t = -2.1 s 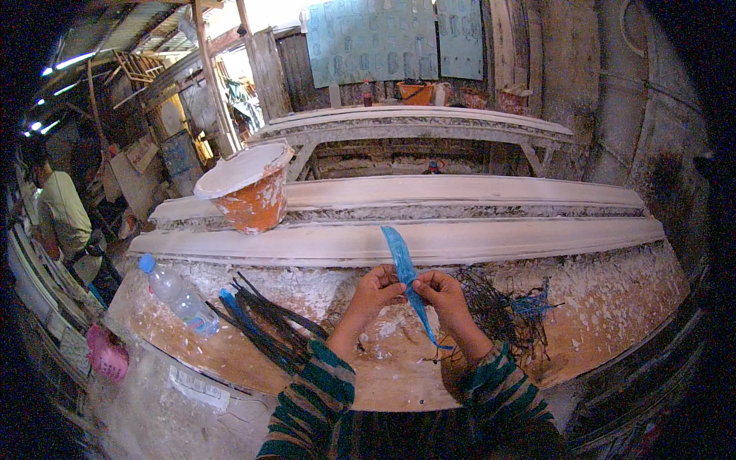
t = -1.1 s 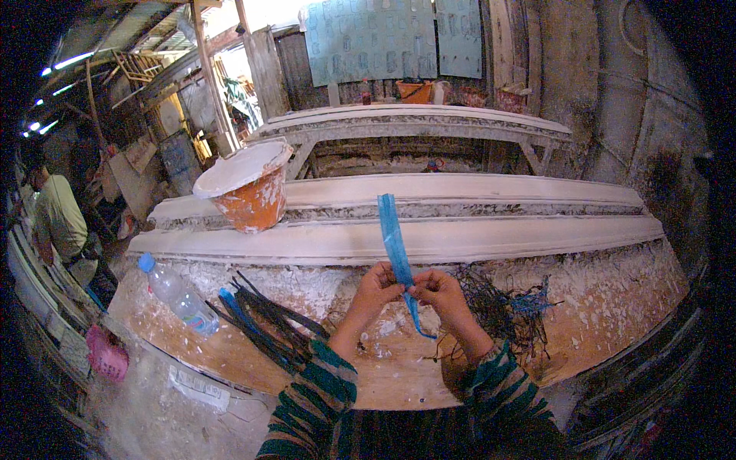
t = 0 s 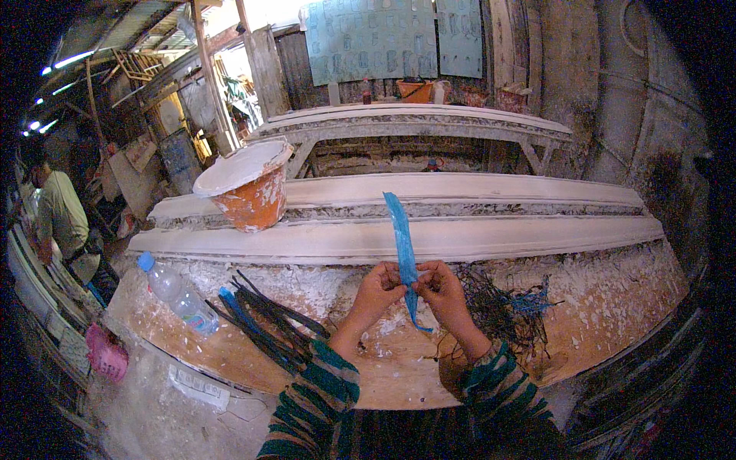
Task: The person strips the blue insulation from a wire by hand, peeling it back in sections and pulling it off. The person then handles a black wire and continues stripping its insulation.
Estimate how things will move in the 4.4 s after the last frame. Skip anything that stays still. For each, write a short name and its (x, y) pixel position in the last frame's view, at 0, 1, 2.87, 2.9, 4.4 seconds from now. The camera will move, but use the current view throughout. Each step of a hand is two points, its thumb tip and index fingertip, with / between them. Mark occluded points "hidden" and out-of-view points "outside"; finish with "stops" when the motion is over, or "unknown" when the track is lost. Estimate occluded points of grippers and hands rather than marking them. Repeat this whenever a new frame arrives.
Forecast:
blue plastic strip: (407, 264) (406, 251) (410, 244) (410, 244) (400, 248)

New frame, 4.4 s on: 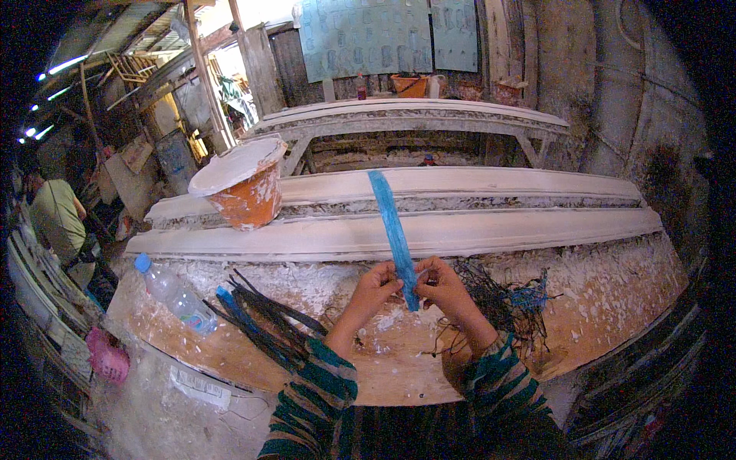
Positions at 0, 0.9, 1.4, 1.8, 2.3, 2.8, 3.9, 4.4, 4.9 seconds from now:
blue plastic strip: (398, 242) (407, 266) (409, 274) (410, 272) (410, 274) (410, 276) (276, 262) (401, 279) (406, 278)
thin blue plastic strip: hidden hidden hidden hidden hidden hidden (414, 303) (414, 324) (414, 324)
left hand: (402, 282)/(403, 270) (405, 278)/(402, 282) (409, 279)/(407, 278) (408, 282)/(408, 281) (409, 285)/(410, 282) (411, 286)/(415, 280) (262, 249)/(269, 249) (401, 281)/(399, 279) (405, 289)/(402, 286)
right hand: (414, 285)/(418, 269) (410, 281)/(416, 283) (416, 281)/(418, 286) (414, 284)/(419, 286) (417, 286)/(421, 286) (413, 288)/(422, 288) (416, 313)/(428, 308) (416, 275)/(415, 278) (411, 285)/(412, 285)

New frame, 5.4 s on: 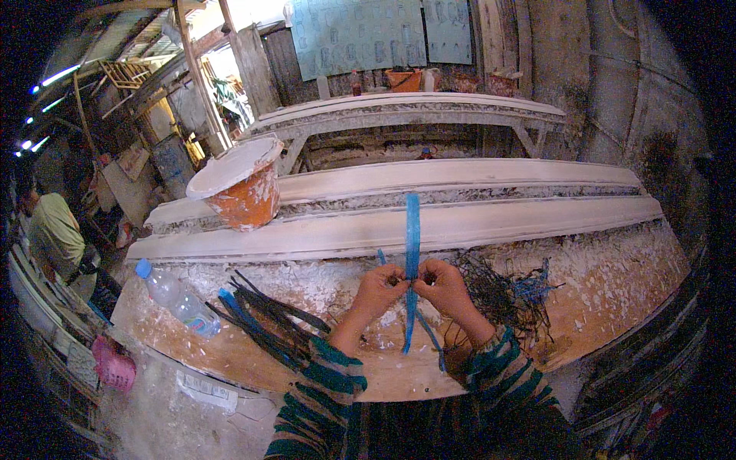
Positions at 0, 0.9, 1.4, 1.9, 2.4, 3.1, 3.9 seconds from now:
blue plastic strip: (412, 273) (415, 274) (410, 277) (204, 417) outside outside outside
thin blue plastic strip: hidden hidden hidden (404, 295) (404, 313) stops
left hand: (408, 285)/(406, 282) (412, 282)/(412, 277) (406, 276)/(406, 275) (229, 436)/(229, 429) outside outside outside
right hand: (416, 283)/(421, 282) (416, 281)/(422, 281) (414, 283)/(420, 283) (413, 304)/(416, 295) outside/(362, 446) outside outside

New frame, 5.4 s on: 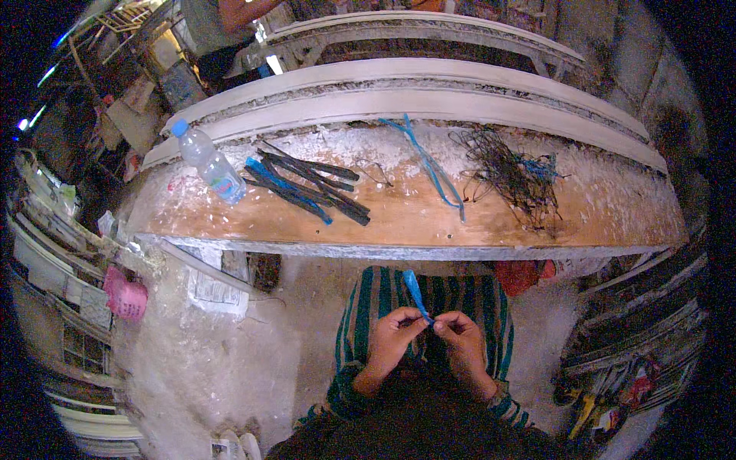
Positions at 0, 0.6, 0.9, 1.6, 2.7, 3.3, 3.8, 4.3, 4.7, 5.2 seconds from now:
blue plastic strip: (421, 306) (429, 317) (424, 295) (413, 299) (417, 305) (405, 319) (398, 322) (403, 328) (425, 312) (435, 310)
left hand: (426, 322)/(425, 317) (427, 327)/(429, 320) (426, 312)/(430, 308) (414, 308)/(419, 304) (418, 320)/(422, 316) (429, 327)/(430, 325) (420, 327)/(418, 323) (417, 331)/(413, 328) (423, 330)/(417, 327) (415, 327)/(414, 325)
right hand: (436, 325)/(438, 324) (434, 326)/(439, 325) (434, 321)/(439, 319) (434, 328)/(429, 317) (430, 332)/(431, 325) (442, 325)/(446, 323) (429, 333)/(429, 327) (421, 338)/(421, 340) (431, 325)/(429, 328) (427, 342)/(424, 339)

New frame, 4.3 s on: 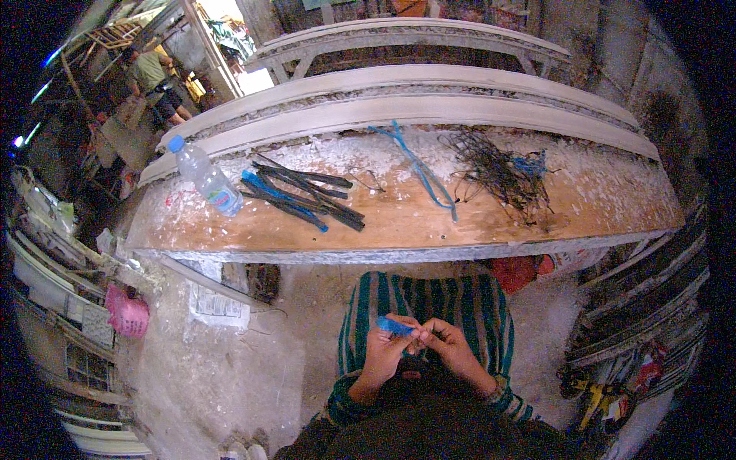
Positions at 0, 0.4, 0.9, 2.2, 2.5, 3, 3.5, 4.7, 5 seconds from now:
blue plastic strip: (403, 329) (422, 312) (432, 309) (419, 330) (420, 325) (424, 319) (425, 320) (421, 325) (421, 329)
left hand: (416, 330)/(412, 328) (422, 330)/(416, 327) (414, 327)/(413, 325) (415, 332)/(415, 332) (415, 332)/(408, 326) (410, 330)/(405, 313) (412, 330)/(407, 308) (414, 329)/(415, 323) (416, 329)/(417, 324)
right hand: (421, 338)/(421, 340) (429, 325)/(428, 328) (426, 341)/(423, 338) (424, 325)/(425, 326) (422, 324)/(426, 324) (422, 332)/(423, 320) (420, 332)/(426, 324) (422, 331)/(422, 329) (424, 332)/(423, 330)

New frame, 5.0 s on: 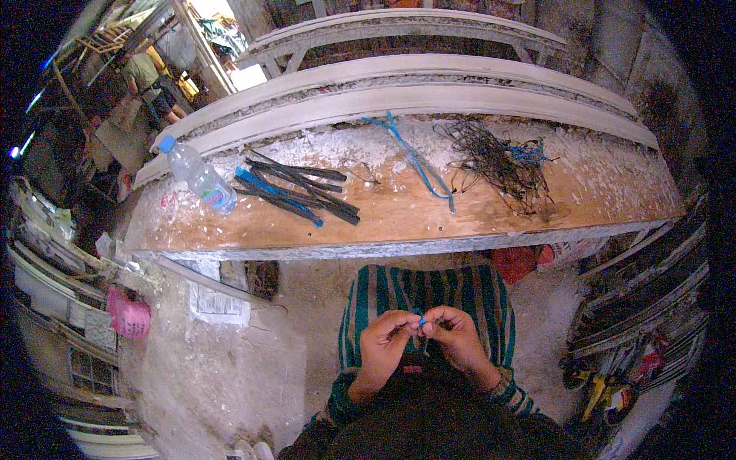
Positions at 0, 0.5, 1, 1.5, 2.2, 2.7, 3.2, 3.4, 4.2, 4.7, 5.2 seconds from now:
blue plastic strip: (421, 323) (424, 322) (420, 319) (416, 344) outside outside outside (403, 457) (396, 357) (463, 298) (458, 317)
left hand: (415, 323)/(416, 318) (418, 327)/(420, 318) (420, 331)/(420, 326) (411, 360)/(410, 355) outside outside outside (395, 453)/(392, 448) (380, 336)/(375, 343) (456, 318)/(448, 290) (433, 320)/(425, 309)
right hand: (424, 326)/(422, 324) (426, 328)/(426, 326) (425, 334)/(423, 333) (419, 366)/(416, 362) (448, 459)/(448, 456) outside outside outside/(408, 453) (411, 373)/(412, 364) (462, 308)/(469, 305) (499, 328)/(490, 313)

